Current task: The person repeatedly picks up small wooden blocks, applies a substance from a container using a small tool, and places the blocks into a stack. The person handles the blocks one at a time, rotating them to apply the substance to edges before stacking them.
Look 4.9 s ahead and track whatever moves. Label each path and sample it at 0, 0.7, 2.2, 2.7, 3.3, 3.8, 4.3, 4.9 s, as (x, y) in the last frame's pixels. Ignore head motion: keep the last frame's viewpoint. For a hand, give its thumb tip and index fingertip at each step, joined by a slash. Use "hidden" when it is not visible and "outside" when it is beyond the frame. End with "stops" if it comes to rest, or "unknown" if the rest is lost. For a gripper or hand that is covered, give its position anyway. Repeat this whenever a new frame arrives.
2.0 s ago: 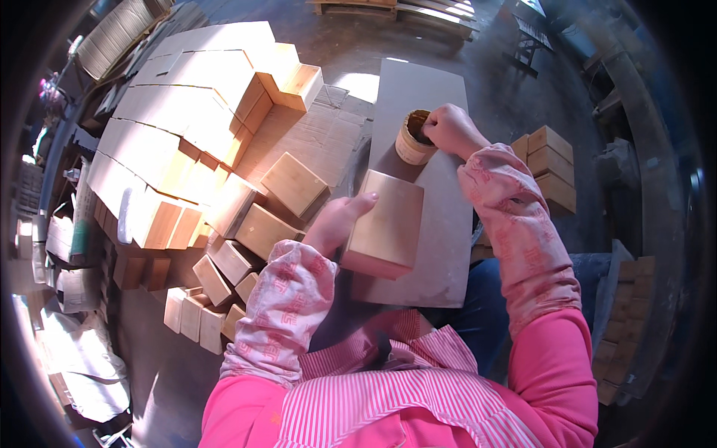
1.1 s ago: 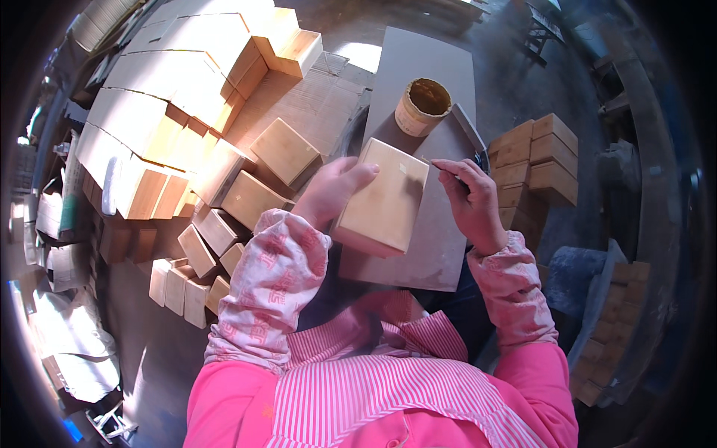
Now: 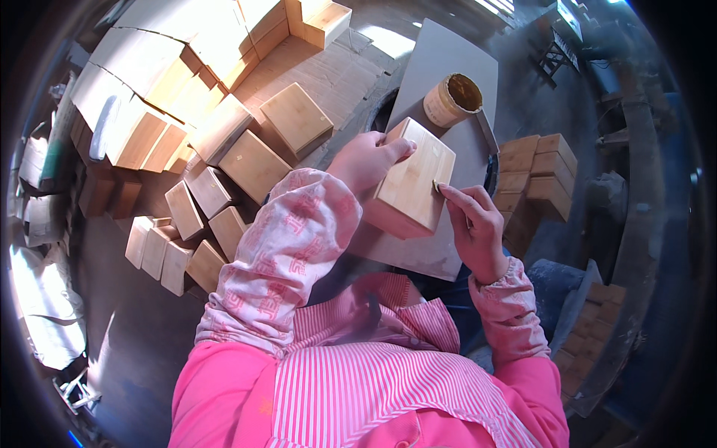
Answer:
small metal putty knife: (440, 188) (446, 171) (465, 163) (449, 164) (468, 173) (464, 171) (471, 175) hidden
small wooden box block: (410, 179) (408, 180) (405, 181) (404, 181) (396, 175) (393, 153) (400, 159) (436, 177)
left hand: (409, 144)/(400, 153) (410, 151)/(397, 148) (407, 155)/(399, 146) (406, 155)/(397, 146) (393, 138)/(389, 149) (380, 127)/(395, 130) (394, 143)/(409, 148) (444, 183)/(408, 116)
right hand: (453, 200)/(446, 185) (460, 180)/(445, 171) (469, 177)/(461, 161) (463, 172)/(448, 163) (473, 176)/(464, 169) (457, 172)/(446, 162) (463, 177)/(450, 162) (470, 173)/(436, 157)

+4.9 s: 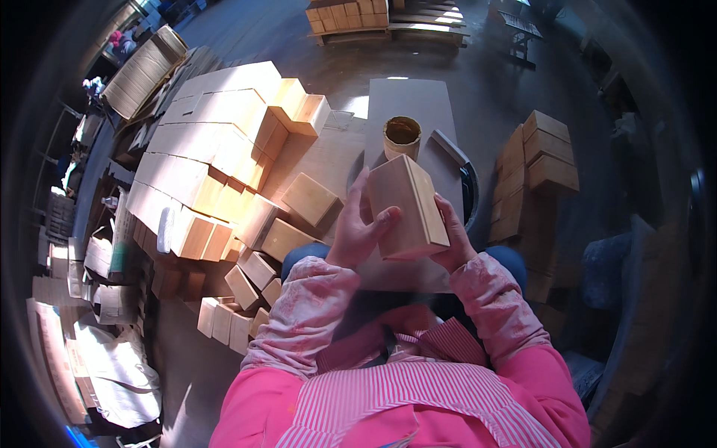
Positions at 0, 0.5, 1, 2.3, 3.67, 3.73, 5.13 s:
small wooden box block: (406, 208) (413, 211) (414, 186) (197, 301) hidden hidden hidden
small wooden box block: (166, 280) (166, 280) (166, 280) (166, 280) (170, 278) (170, 276) (378, 198)
left hand: (397, 210)/(364, 171) (396, 206)/(371, 174) (418, 214)/(372, 176) (204, 309)/(188, 298) (159, 288)/(165, 288) (162, 278)/(171, 274) (350, 175)/(360, 183)
right hand: (439, 193)/(410, 192) (424, 208)/(400, 201) (454, 188)/(445, 186) (289, 294)/(293, 292) (282, 298)/(280, 296) (284, 297)/(281, 295) (398, 232)/(401, 209)

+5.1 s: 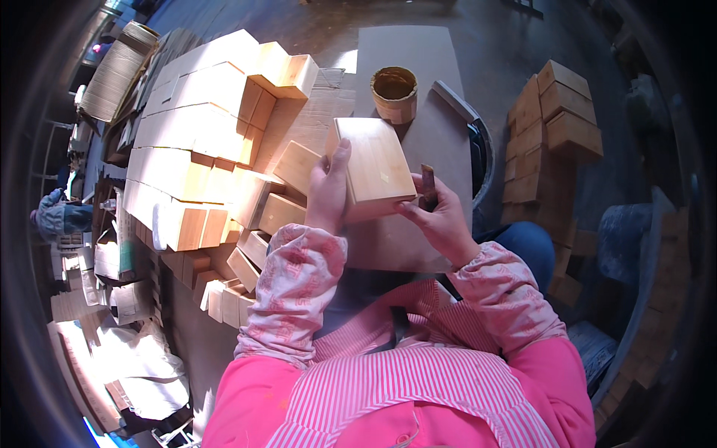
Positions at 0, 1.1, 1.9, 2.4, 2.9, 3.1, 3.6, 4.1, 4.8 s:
small metal putty knife: (428, 183) (439, 170) (438, 170) (439, 171) (440, 170) (441, 170) (444, 162) (441, 158) (467, 157)
small wooden box block: (373, 167) (385, 173) (386, 171) (388, 171) (387, 171) (387, 170) (369, 166) (198, 283) (208, 305)
left hand: (339, 143)/(353, 149) (359, 156)/(363, 156) (357, 154)/(360, 155) (365, 154)/(358, 153) (366, 155)/(356, 154) (365, 155)/(356, 154) (349, 160)/(351, 145) (202, 283)/(195, 266) (211, 297)/(196, 287)
right hand: (399, 205)/(402, 177) (440, 178)/(430, 181) (436, 179)/(427, 181) (438, 179)/(428, 182) (439, 180)/(429, 183) (441, 180)/(431, 183) (443, 170)/(432, 174) (442, 164)/(435, 165) (469, 162)/(462, 163)

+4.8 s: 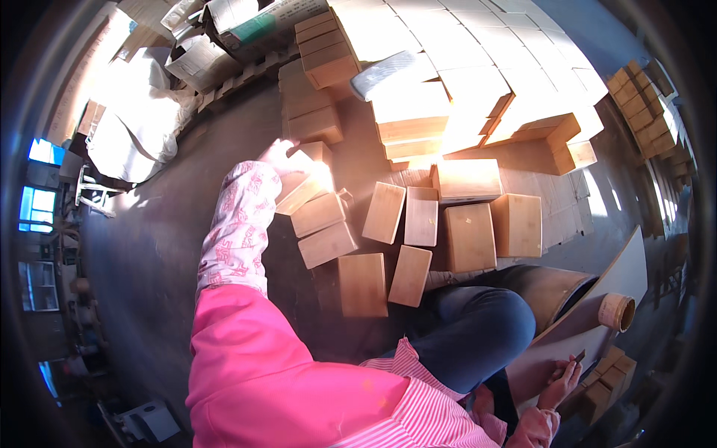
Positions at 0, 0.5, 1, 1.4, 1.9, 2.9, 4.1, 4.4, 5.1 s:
small wooden box block: (305, 102) (320, 112) (325, 116) (290, 92) (550, 224) (570, 348) (569, 348) (568, 344) (564, 338)
left hand: (303, 172)/(297, 142) (320, 130)/(313, 110) (319, 126)/(312, 108) (289, 90)/(269, 76) (545, 147)/(505, 138) (587, 297)/(566, 296) (589, 308)/(563, 299) (588, 297)/(572, 300) (585, 296)/(568, 305)
right hand: (575, 363)/(571, 356) (573, 374)/(569, 368) (571, 374)/(568, 367) (570, 364)/(566, 359) (565, 355)/(560, 350) (566, 370)/(560, 366) stops

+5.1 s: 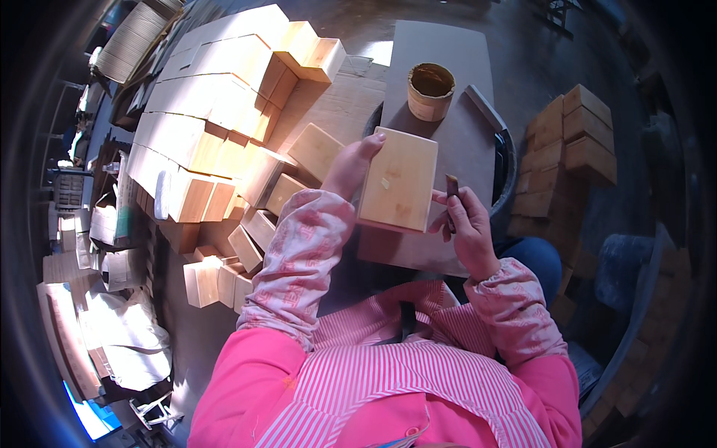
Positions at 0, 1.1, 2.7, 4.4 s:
small metal putty knife: (451, 188) (476, 171) (506, 177) (499, 173)
small wooden box block: (399, 181) (252, 220) (230, 292) (230, 292)
small wooden box block: (184, 236) (184, 236) (182, 235) (159, 253)
left hand: (376, 133)/(393, 152) (233, 232)/(233, 201) (179, 244)/(176, 245) (168, 272)/(139, 259)
right hand: (453, 198)/(442, 202) (479, 174)/(466, 178) (507, 181)/(500, 184) (499, 176)/(491, 179)

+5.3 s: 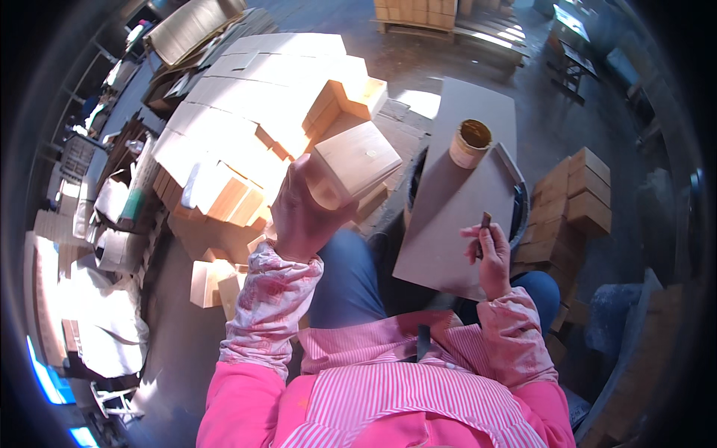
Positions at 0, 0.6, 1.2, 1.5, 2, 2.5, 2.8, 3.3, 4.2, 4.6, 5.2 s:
small metal putty knife: (485, 224) (512, 189) (495, 155) (486, 140) (483, 200) (472, 203) (460, 226) (468, 206) (479, 197) (466, 211) (503, 180)
small wooden box block: (352, 165) (444, 203) (450, 204) (453, 202) (454, 197) (459, 199) (459, 196) (462, 186) (463, 190) stops
left hand: (355, 204)/(317, 159) (448, 233)/(430, 202) (455, 236)/(431, 198) (457, 236)/(435, 200) (462, 232)/(439, 197) (461, 239)/(432, 190) (462, 236)/(438, 191) (461, 221)/(436, 187) (459, 224)/(435, 185) stops
right hand: (486, 229)/(475, 230) (513, 196)/(502, 195) (480, 139)/(482, 141) (495, 142)/(493, 147) (494, 213)/(489, 199) (485, 220)/(476, 205) (481, 238)/(473, 223) (487, 219)/(476, 205) (498, 208)/(481, 198) (491, 217)/(471, 208) (516, 191)/(502, 179)

